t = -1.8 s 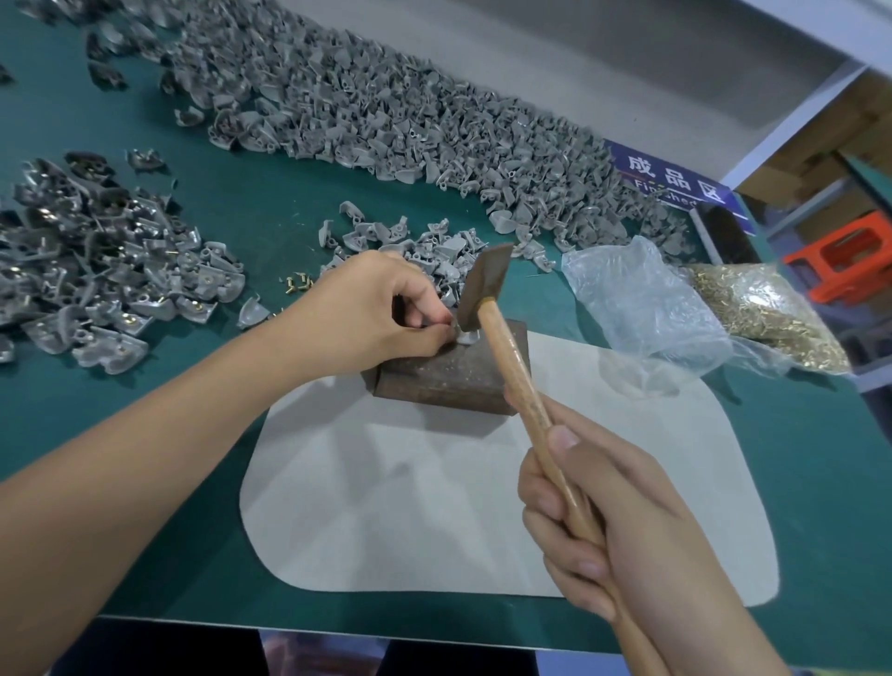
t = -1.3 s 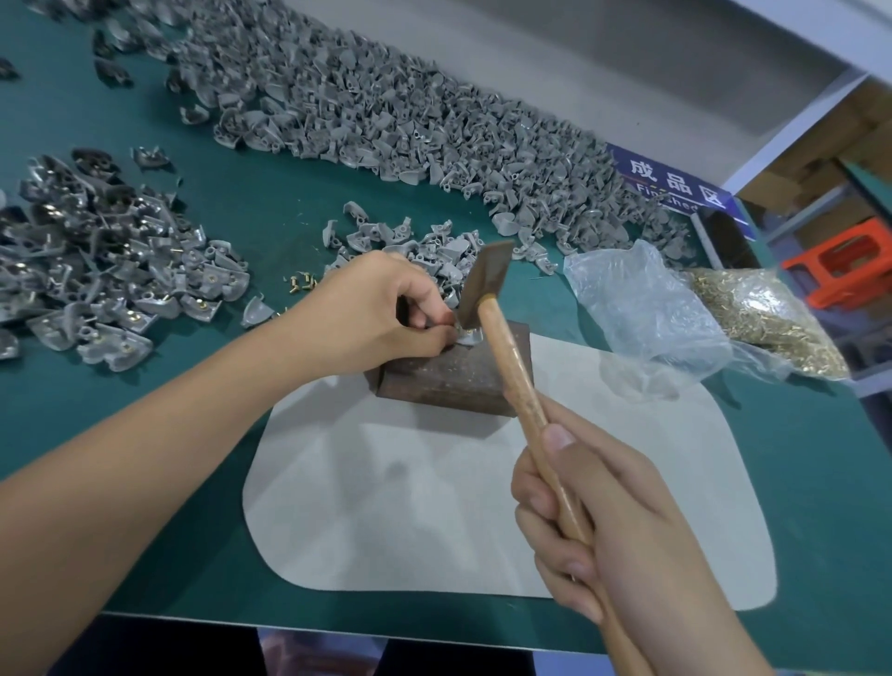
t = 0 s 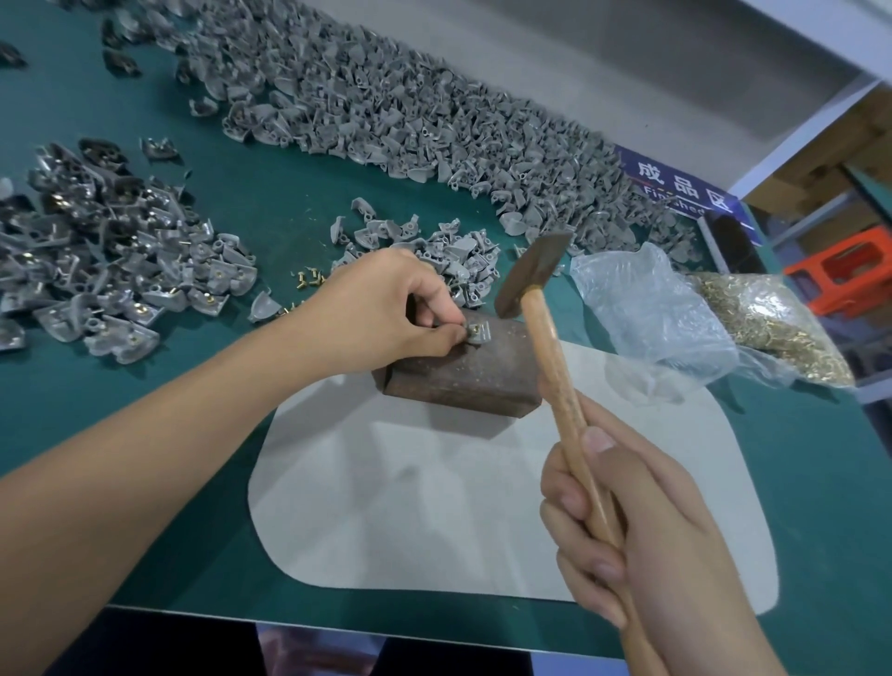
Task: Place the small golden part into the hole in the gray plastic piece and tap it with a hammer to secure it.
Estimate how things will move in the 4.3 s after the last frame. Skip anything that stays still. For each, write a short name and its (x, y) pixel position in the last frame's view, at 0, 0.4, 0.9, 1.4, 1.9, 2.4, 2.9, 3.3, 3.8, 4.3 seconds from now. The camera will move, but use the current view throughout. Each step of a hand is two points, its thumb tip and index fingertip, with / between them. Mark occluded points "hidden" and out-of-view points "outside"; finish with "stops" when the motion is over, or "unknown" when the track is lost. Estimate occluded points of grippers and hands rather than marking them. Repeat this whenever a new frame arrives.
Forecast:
wooden-handled hammer: (570, 415) (562, 418) (572, 418) (565, 417) (595, 440) (578, 403) stops
gray plastic piece: (477, 333) (476, 332) (475, 332) (476, 332) (476, 330) (332, 297) (157, 316) hidden hidden hidden
gray plastic piece: (263, 307) (263, 307) (263, 307) (263, 307) (263, 307) (263, 307) (263, 307) (265, 287) (268, 258) (243, 274)
left hand: (466, 331)/(461, 336) (467, 330)/(458, 334) (465, 330)/(459, 335) (465, 330)/(456, 335) (463, 331)/(452, 334) (304, 307)/(300, 310) (143, 328)/(127, 309) (277, 349)/(271, 320) (268, 275)/(291, 267) (210, 273)/(216, 259)
right hand: (577, 436)/(516, 386) (573, 429)/(512, 387) (582, 432)/(515, 390) (572, 435)/(509, 398) (587, 443)/(576, 403) (467, 370)/(455, 336) (324, 261)/(313, 246) (383, 267)/(367, 265) stops

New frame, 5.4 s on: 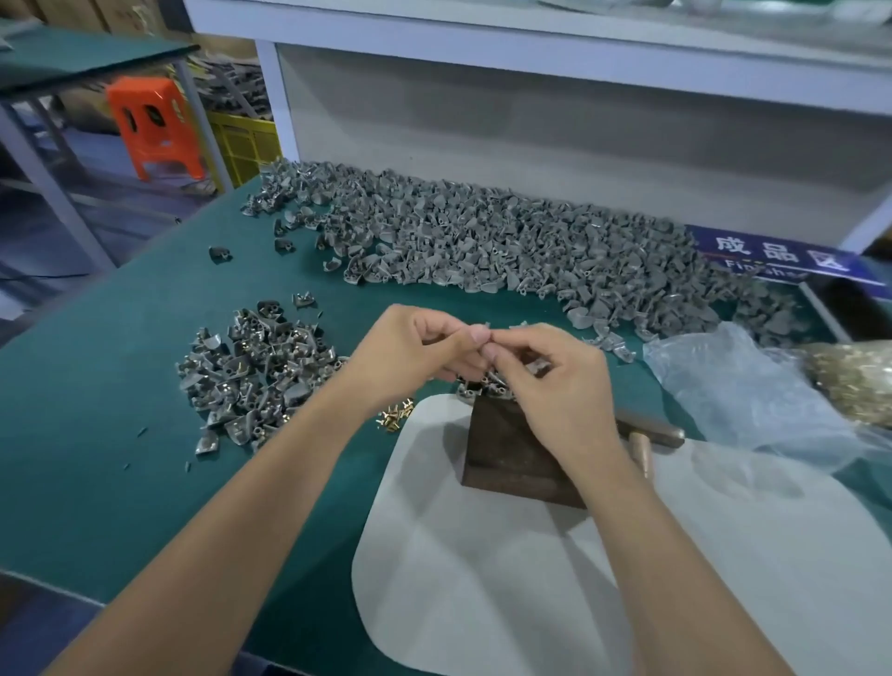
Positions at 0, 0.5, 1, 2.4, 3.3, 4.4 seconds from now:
left hand: (484, 329)/(486, 350) (447, 356)/(449, 309) (472, 397)/(475, 380) (490, 345)/(490, 333) stops
right hand: (488, 350)/(482, 334) (529, 328)/(519, 326) (549, 322)/(541, 309) (507, 340)/(502, 340) (507, 351)/(499, 351) (508, 348)/(504, 349)

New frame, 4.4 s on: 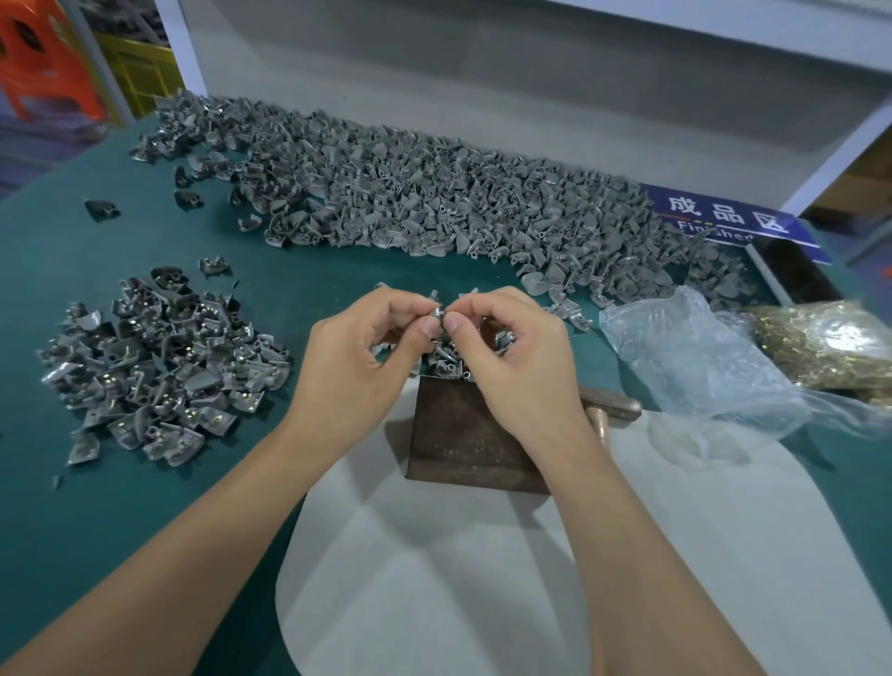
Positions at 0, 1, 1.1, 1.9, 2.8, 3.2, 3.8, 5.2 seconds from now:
wooden-handled hammer: (599, 432) (613, 485) (643, 487) (559, 508) (548, 508) (563, 506) (561, 505) (547, 510)
gray plastic piece: (438, 322) (481, 409) (483, 411) (482, 408) (479, 408) (479, 406) (478, 408) (472, 404)
small golden pin: (440, 314) (483, 406) (486, 408) hidden hidden (480, 403) (479, 405) hidden
left hand: (431, 319)/(433, 306) (467, 408)/(467, 404) (466, 410)/(468, 407) (462, 407)/(462, 405) (459, 402)/(458, 402) stops
right hand: (455, 321)/(450, 323) (600, 482)/(611, 498) (638, 469)/(613, 489) (558, 494)/(542, 557) (555, 500)/(533, 563) (567, 498)/(529, 541) (562, 506)/(516, 502) (554, 510)/(535, 587)

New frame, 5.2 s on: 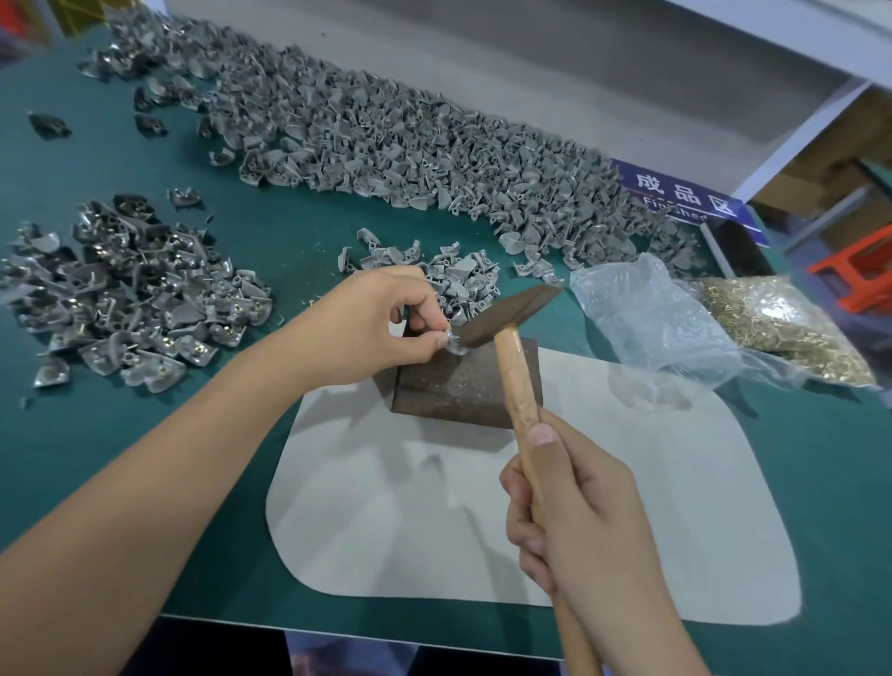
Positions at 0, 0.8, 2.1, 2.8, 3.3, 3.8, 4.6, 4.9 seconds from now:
wooden-handled hammer: (528, 425) (528, 422) (536, 418) (602, 411) (571, 464) (530, 465) stops
gray plastic piece: (456, 344) (457, 343) (456, 344) (456, 343) (468, 347) (255, 346) hidden hidden
left hand: (443, 339)/(440, 340) (442, 338)/(440, 339) (439, 338)/(435, 340) (445, 339)/(439, 339) (453, 347)/(450, 347) (249, 357)/(245, 355) (288, 353)/(280, 354) (287, 334)/(277, 337)
right hand: (532, 430)/(514, 490) (529, 430)/(487, 436) (540, 422)/(511, 460) (602, 422)/(562, 413) (558, 446)/(573, 402) (365, 391)/(353, 374) (318, 414)/(309, 419) (317, 420)/(310, 416)

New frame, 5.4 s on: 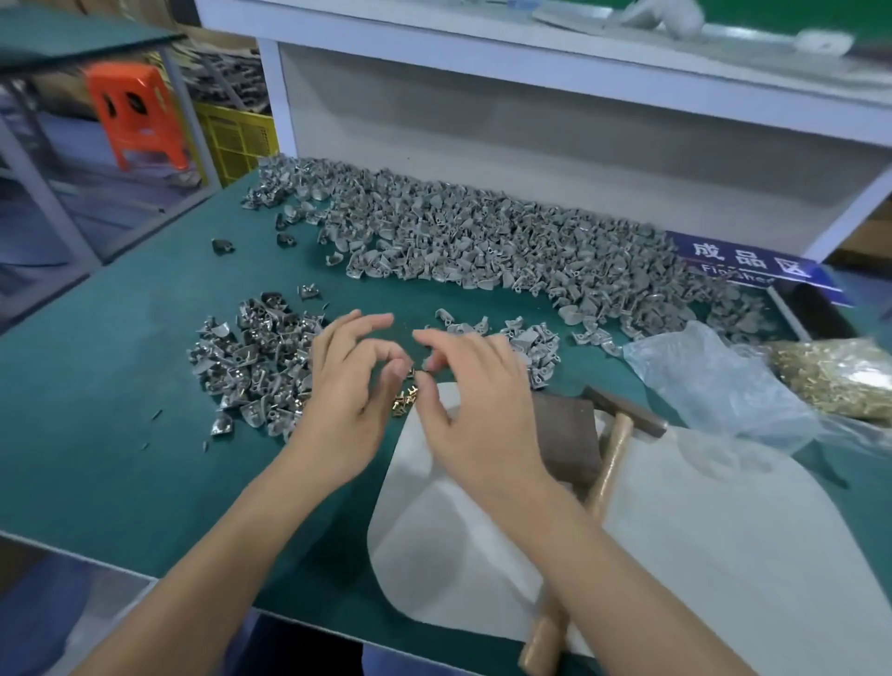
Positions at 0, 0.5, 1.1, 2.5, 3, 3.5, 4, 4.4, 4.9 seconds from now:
small golden pin: (411, 369) (496, 336) (505, 335) hidden hidden (484, 352) (482, 356) stops
left hand: (398, 357)/(404, 368) (420, 315)/(437, 303) (416, 342)/(433, 328) (481, 359)/(489, 347) (481, 356)/(485, 338) (476, 352)/(481, 336) (478, 356)/(483, 347) (480, 362)/(484, 357) (476, 363)/(476, 354)
right hand: (428, 374)/(419, 343) (507, 332)/(505, 334) (522, 340)/(513, 321) (501, 354)/(497, 343) (502, 353)/(496, 345) (497, 358)/(490, 351) (493, 364)/(483, 360) stops

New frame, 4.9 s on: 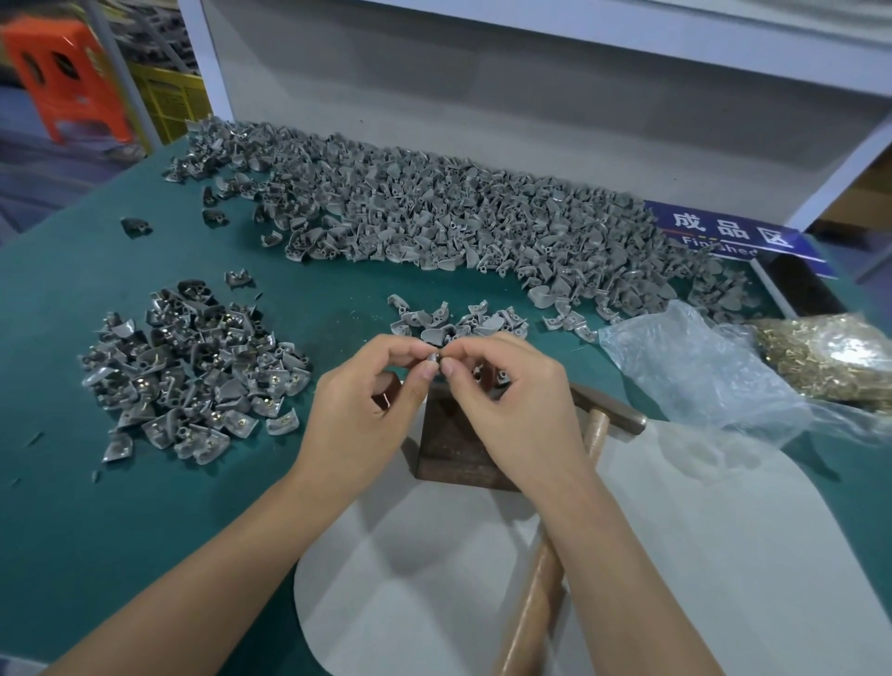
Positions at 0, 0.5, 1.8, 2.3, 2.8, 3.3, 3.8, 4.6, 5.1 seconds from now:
wooden-handled hammer: (548, 551) (548, 551) (548, 551) (564, 542) (578, 556) (534, 551) (549, 545) (525, 549) (520, 552)
gray plastic piece: (433, 362) (435, 362) (478, 419) stops
small golden pin: (438, 358) (440, 357) (480, 418) stops
left hand: (427, 363)/(429, 352) (430, 362)/(432, 348) (467, 418)/(472, 413) (468, 423)/(468, 418) (474, 423)/(469, 421) (471, 422)/(464, 423) (475, 422)/(468, 420) (466, 423)/(462, 423) (469, 423)/(459, 429)
right hand: (451, 366)/(440, 361) (453, 365)/(442, 354) (588, 509)/(593, 475) (553, 521)/(593, 515) (601, 535)/(539, 511) (567, 541)/(508, 524) (586, 538)/(528, 502) (549, 528)/(497, 532) (544, 529)/(492, 516)

